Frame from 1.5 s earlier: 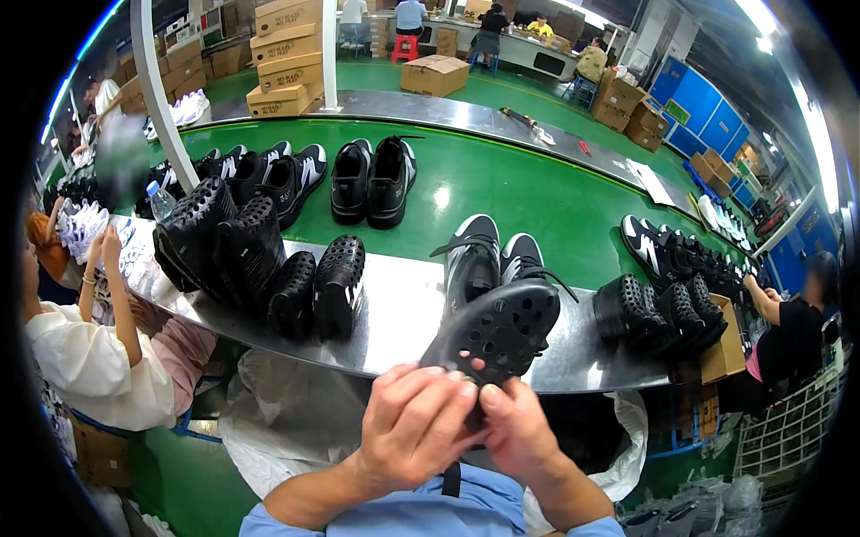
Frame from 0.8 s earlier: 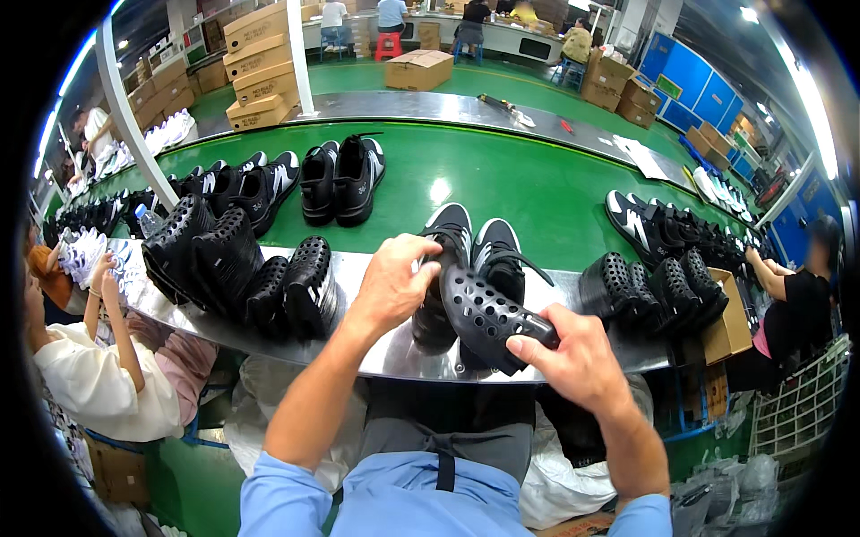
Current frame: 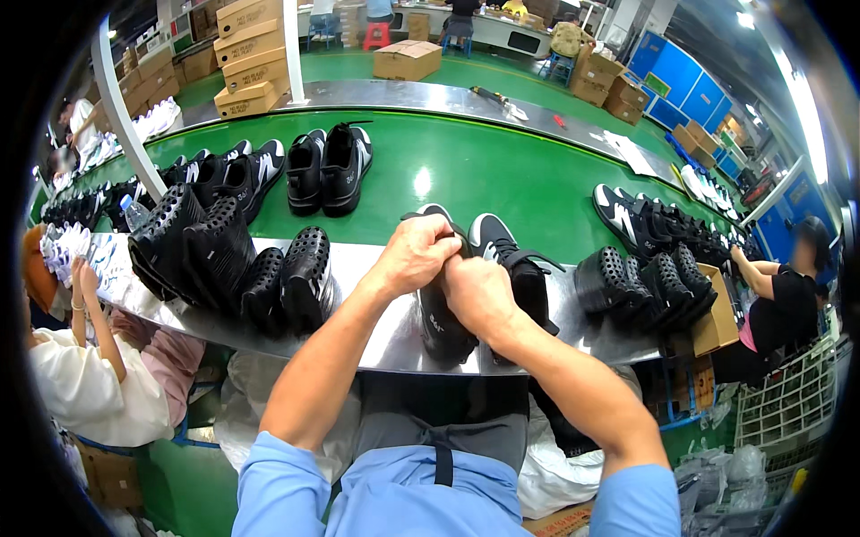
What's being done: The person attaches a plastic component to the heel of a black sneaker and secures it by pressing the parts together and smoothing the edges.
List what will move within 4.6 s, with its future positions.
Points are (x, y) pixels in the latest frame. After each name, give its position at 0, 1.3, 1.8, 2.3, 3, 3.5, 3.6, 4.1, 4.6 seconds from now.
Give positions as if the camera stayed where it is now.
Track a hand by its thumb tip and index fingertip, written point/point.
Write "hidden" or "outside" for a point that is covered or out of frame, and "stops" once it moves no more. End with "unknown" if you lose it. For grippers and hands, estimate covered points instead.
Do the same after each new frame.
black and white sneaker: (441, 293) (431, 270) (423, 277) (425, 293) (401, 437) (413, 450) (411, 451) (409, 459) (367, 422)
left hand: (455, 243)/(452, 241) (415, 276)/(404, 261) (411, 307)/(393, 311) (406, 329)/(390, 300) (356, 442)/(387, 387) (360, 434)/(414, 399) (358, 434)/(413, 401) (368, 438)/(407, 392) (328, 458)/(341, 405)
right hand: (447, 282)/(460, 278) (416, 307)/(427, 303) (416, 311)/(427, 308) (435, 330)/(450, 331) (457, 439)/(455, 407) (440, 431)/(447, 426) (435, 432)/(442, 427) (401, 435)/(413, 424) (380, 457)/(386, 432)

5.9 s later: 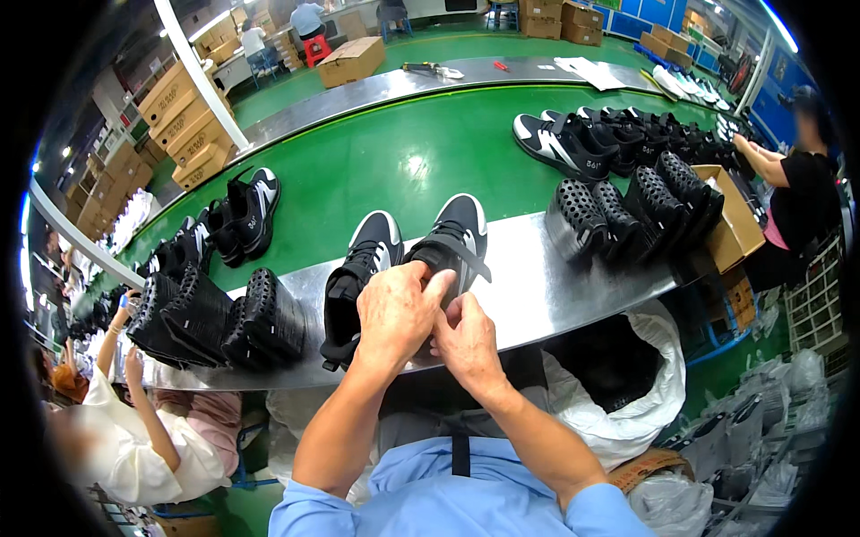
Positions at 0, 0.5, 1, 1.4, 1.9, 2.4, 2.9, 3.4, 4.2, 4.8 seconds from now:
black and white sneaker: (356, 282) (356, 282) (356, 282) (356, 282) (356, 282) (357, 287) (357, 275) (355, 277) (359, 269) (287, 217)
black and white sneaker: (446, 262) (444, 273) (445, 271) (443, 270) (446, 270) (423, 277) (407, 273) (414, 273) (418, 268) (328, 205)
left hand: (444, 276)/(424, 288) (434, 276)/(414, 294) (424, 268)/(413, 287) (426, 270)/(414, 291) (415, 262)/(410, 255) (358, 348)/(368, 332) (410, 338)/(415, 315) (411, 342)/(420, 304) (424, 334)/(405, 313) (420, 288)/(416, 251)
right hand: (428, 306)/(446, 320) (493, 279)/(481, 287) (463, 275)/(463, 283) (449, 289)/(450, 297) (441, 292)/(461, 283) (447, 290)/(452, 274) (413, 279)/(411, 275) (442, 286)/(458, 270) (451, 286)/(460, 268) (579, 161)/(595, 157)

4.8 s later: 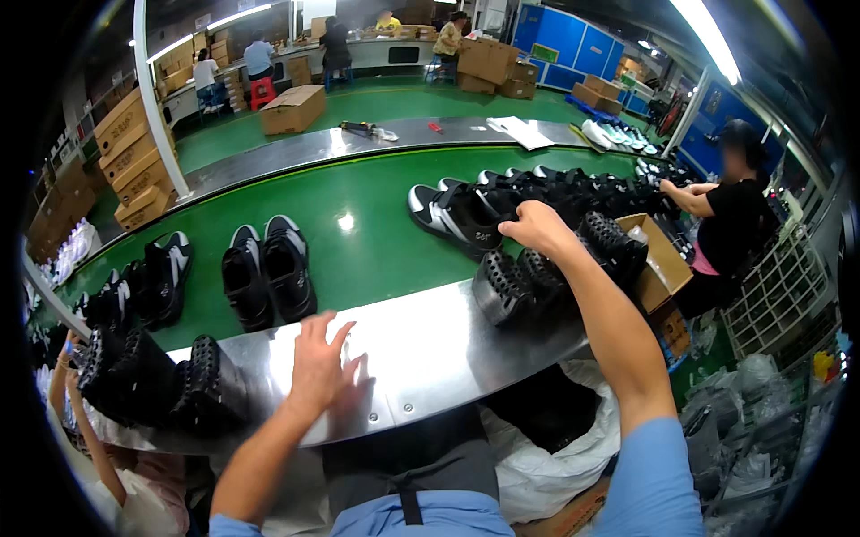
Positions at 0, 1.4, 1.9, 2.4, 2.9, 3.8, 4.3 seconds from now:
black and white sneaker: (454, 219) (330, 353) (336, 340) (320, 353) stops
black and white sneaker: (481, 205) (384, 337) (384, 337) (385, 348) (382, 353) (394, 352) (410, 335)
black perforated plastic shoe insert: hidden (605, 237) (608, 242) (500, 289) (447, 374) hidden hidden
left hand: (355, 359)/(350, 324) (298, 355)/(280, 325) (367, 355)/(366, 335) (375, 327)/(355, 334) (384, 337)/(384, 328) (406, 310)/(404, 303) (413, 343)/(386, 274)
right hand: (505, 231)/(520, 225) (619, 240)/(626, 242) (627, 250)/(646, 245) (525, 304)/(539, 307) (461, 379)/(496, 372) (406, 361)/(425, 352) (431, 337)/(455, 310)

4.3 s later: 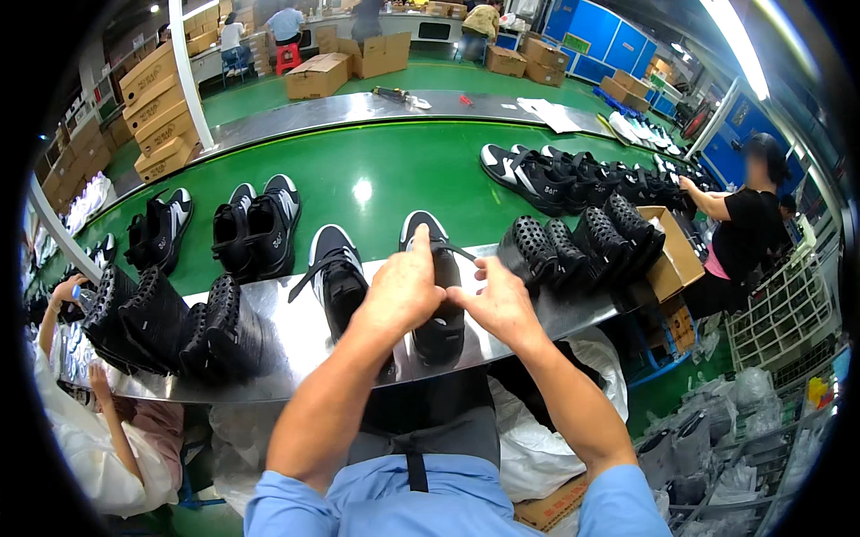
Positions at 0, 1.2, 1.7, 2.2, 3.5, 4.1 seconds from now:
black and white sneaker: (344, 293) (344, 293) (344, 293) (344, 293) (360, 287) (347, 306)
black and white sneaker: (433, 289) (417, 279) stops
black perforated plastic shoe insert: hidden (95, 316) (115, 303) (43, 329) (415, 309) (355, 286)
left hand: (437, 295)/(416, 225) (78, 346)/(73, 345) (100, 328)/(91, 325) (58, 341)/(45, 340) (360, 289)/(360, 271) (339, 272)/(337, 272)
right hand: (454, 291)/(480, 267) (459, 319)/(459, 308) (403, 336)/(407, 325) (431, 348)/(428, 338) (431, 316)/(465, 310) (362, 314)/(377, 301)

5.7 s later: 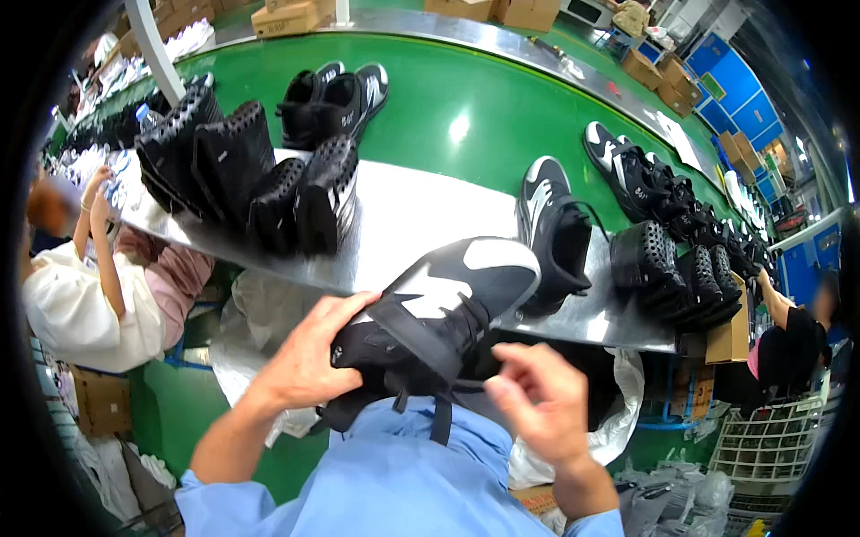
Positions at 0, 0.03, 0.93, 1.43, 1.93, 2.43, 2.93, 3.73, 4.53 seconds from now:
black and white sneaker: (427, 322) (425, 341) (416, 399) (377, 363) (421, 220) (431, 212) (438, 208) stops
left hand: (356, 375)/(376, 298) (348, 381)/(375, 303) (372, 389)/(426, 333) (320, 395)/(357, 334) (405, 259)/(389, 202) (417, 213)/(416, 204) (546, 239)/(529, 207) (543, 229)/(512, 226) (539, 213)/(513, 226)
right hand: (479, 383)/(490, 349) (494, 382)/(504, 349) (419, 377)/(429, 372) (376, 445)/(387, 397) (434, 239)/(447, 241) (441, 242)/(461, 240) (554, 255)/(562, 261) (564, 250)/(552, 253) (536, 251)/(525, 262)

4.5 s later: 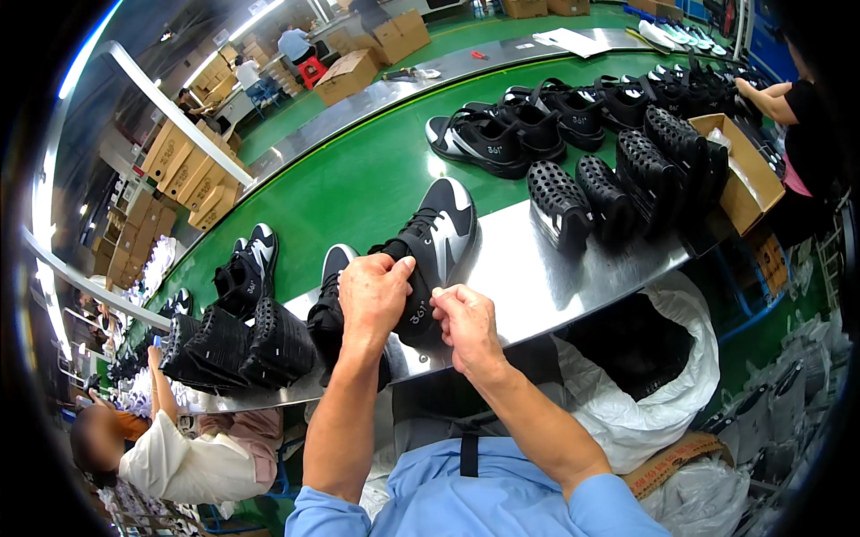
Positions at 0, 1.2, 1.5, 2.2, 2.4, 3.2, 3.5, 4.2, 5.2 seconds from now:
black and white sneaker: (336, 306) (336, 308) (342, 309) (327, 241) (292, 242) (277, 257) stops
black and white sneaker: (423, 258) (411, 282) (404, 279) (373, 245) (333, 225) (318, 231) stops
black and white sneaker: (476, 145) (476, 145) (476, 145) (476, 145) (476, 145) (396, 248) (364, 299) (368, 298) (351, 313)
black and white sneaker: (517, 132) (517, 132) (517, 132) (517, 132) (517, 132) (459, 217) (437, 287) (437, 287) (464, 296)
black perforated plastic shoe insert: hidden hidden hidden hidden hidden hidden (629, 116) (682, 140) (441, 315)
left hand: (408, 259)/(402, 282) (370, 373)/(359, 348) (423, 356)/(417, 315) (366, 246)/(351, 239) (328, 243)/(312, 223) (404, 312)/(374, 277) (346, 305)/(340, 292) (413, 289)/(406, 283) (422, 248)/(422, 257)
right hand: (437, 287)/(434, 302) (421, 277)/(419, 265) (412, 279)/(404, 267) (468, 297)/(481, 281) (447, 231)/(458, 193) (433, 272)/(445, 252) (513, 301)/(528, 253) (708, 158)/(731, 157) (494, 295)/(547, 288)

